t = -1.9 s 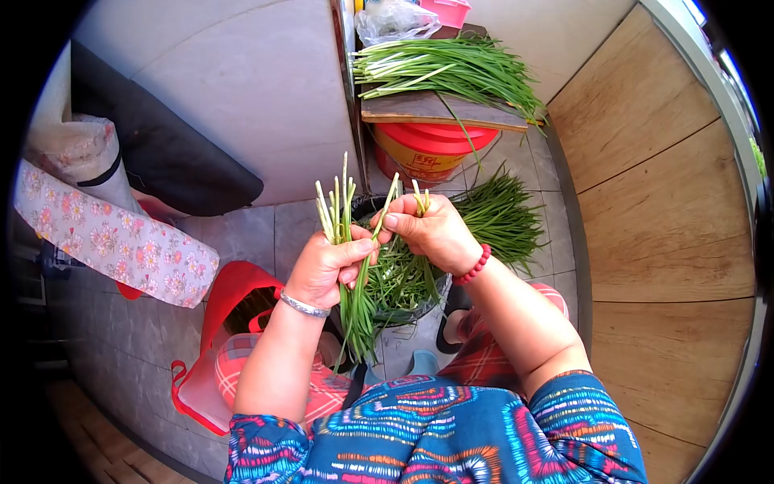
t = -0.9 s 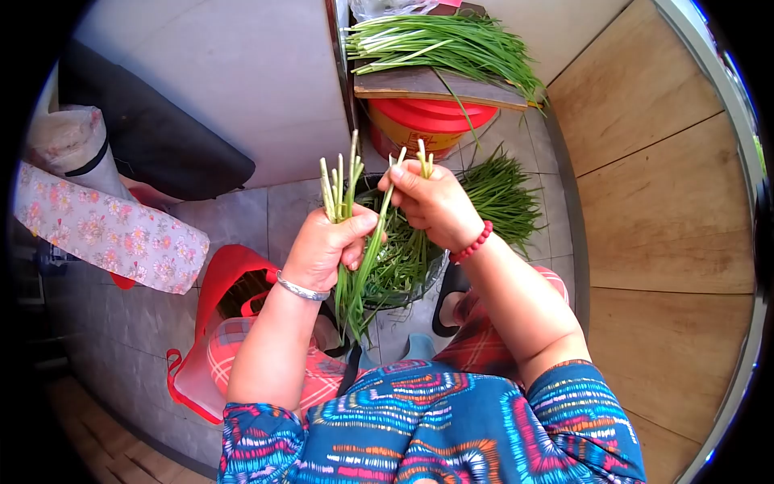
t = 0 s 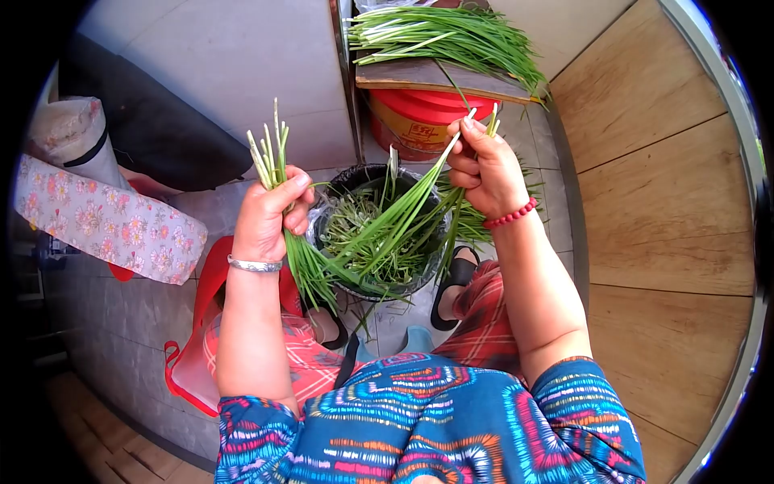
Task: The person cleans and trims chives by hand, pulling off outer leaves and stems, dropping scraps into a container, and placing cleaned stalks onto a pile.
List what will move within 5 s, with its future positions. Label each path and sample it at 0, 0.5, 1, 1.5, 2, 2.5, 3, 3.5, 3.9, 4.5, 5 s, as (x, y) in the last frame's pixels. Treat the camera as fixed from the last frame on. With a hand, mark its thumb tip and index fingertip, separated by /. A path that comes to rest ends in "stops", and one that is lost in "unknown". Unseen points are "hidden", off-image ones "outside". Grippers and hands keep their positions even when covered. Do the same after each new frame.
bunch of green chives: (285, 212) (335, 223) (325, 228) (303, 213) (335, 225) (315, 216) (327, 225) (346, 231) stops
small bunch of green chives: (472, 175) (430, 199) (445, 185) (445, 186) (421, 204) (460, 182) (435, 199) stops
left hand: (302, 177)/(303, 182) (346, 201)/(353, 197) (331, 182)/(335, 187) (322, 186)/(327, 193) (367, 211)/(361, 205) (343, 197)/(334, 189) (350, 201)/(350, 200) (377, 216)/(371, 207) (366, 212)/(370, 216) (377, 216)/(368, 212) (372, 212)/(372, 217)
right hand: (467, 122)/(454, 129) (398, 164)/(388, 156) (420, 145)/(410, 149) (420, 150)/(409, 156) (376, 193)/(381, 193) (439, 142)/(442, 146) (388, 185)/(386, 175) (382, 191)/(387, 198) (386, 193)/(386, 196) (378, 190)/(390, 183) (391, 182)/(389, 181)

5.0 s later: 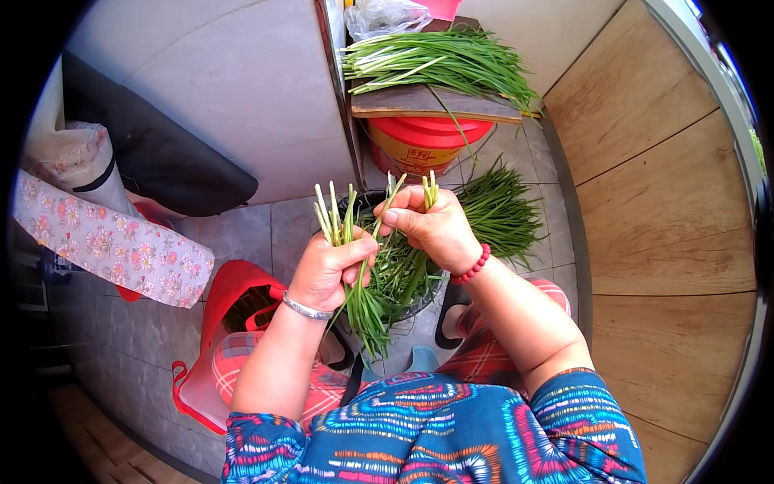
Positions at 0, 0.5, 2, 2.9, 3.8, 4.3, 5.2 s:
bunch of green chives: (346, 259) (335, 257) (335, 247) (322, 247) (332, 250) (325, 245) (346, 258)
small bunch of green chives: (427, 230) (424, 219) (433, 221) (443, 216) (428, 227) (433, 223) (426, 231)
left hand: (370, 240)/(369, 245) (349, 227)/(358, 240) (371, 236)/(365, 239) (339, 221)/(337, 220) (368, 240)/(359, 235) (355, 232)/(347, 225) (370, 241)/(372, 241)
right hand: (386, 212)/(384, 211) (391, 220)/(405, 229) (392, 201)/(404, 215) (411, 187)/(419, 196) (383, 225)/(394, 230) (385, 222)/(398, 215) (384, 221)/(386, 224)

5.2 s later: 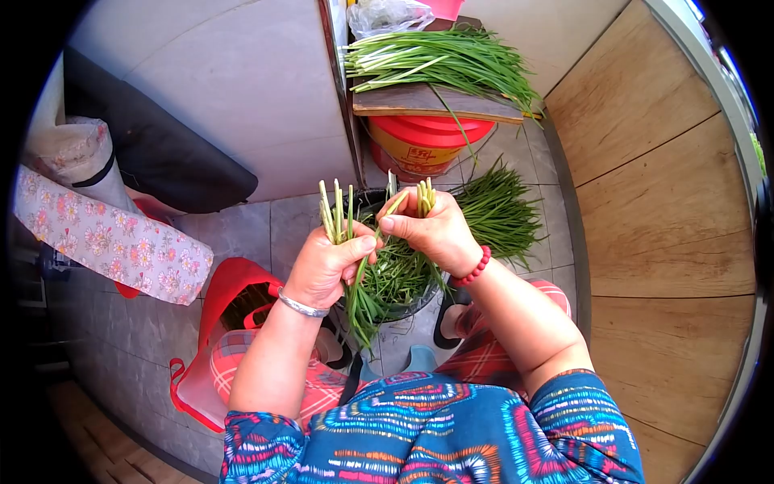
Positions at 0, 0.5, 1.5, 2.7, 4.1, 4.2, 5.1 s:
bunch of green chives: (346, 257) (338, 254) (346, 247) (352, 257) (325, 251) (318, 248) (314, 251)
small bunch of green chives: (427, 230) (430, 227) (425, 226) (422, 230) (490, 196) (505, 195) (592, 46)
left hand: (370, 239)/(372, 239) (369, 242)/(366, 238) (374, 247)/(365, 245) (369, 227)/(375, 238) (353, 240)/(351, 237) (346, 237)/(343, 236) (338, 230)/(336, 232)
right hand: (385, 219)/(387, 223) (394, 208)/(388, 217) (380, 220)/(388, 217) (388, 202)/(386, 212) (501, 141)/(487, 147) (531, 139)/(518, 141) outside

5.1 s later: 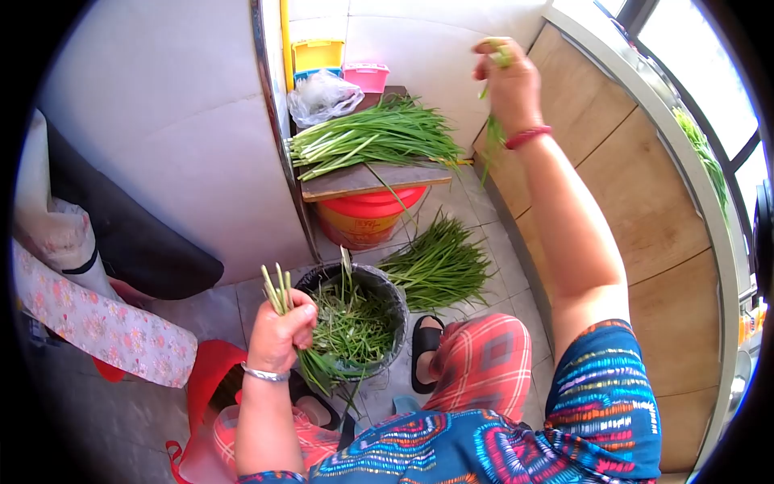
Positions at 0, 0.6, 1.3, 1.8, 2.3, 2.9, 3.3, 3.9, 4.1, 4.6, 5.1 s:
bunch of green chives: (294, 327) (297, 315) (336, 324) (294, 307) (319, 316) (307, 315) (288, 316) (317, 319) (315, 319) (314, 319) (303, 319)
single chive stalk: hidden hidden (350, 309) (371, 307) (357, 313) (368, 308) hidden hidden hidden hidden hidden
left hand: (311, 308)/(309, 309) (307, 303)/(308, 293) (340, 298)/(359, 300) (306, 283)/(314, 289) (347, 301)/(339, 304) (336, 303)/(328, 301) (305, 297)/(297, 293) (340, 305)/(336, 303) (335, 304)/(332, 305) (335, 305)/(334, 308) (315, 295)/(321, 301)
right hand: (483, 59)/(477, 55) (302, 155)/(301, 124) (342, 271)/(347, 281) (364, 245)/(373, 257) (350, 260)/(366, 268) (348, 278)/(356, 286) (389, 229)/(388, 237) (338, 284)/(346, 288) (340, 283)/(343, 287) (344, 281)/(349, 284) (357, 255)/(371, 272)

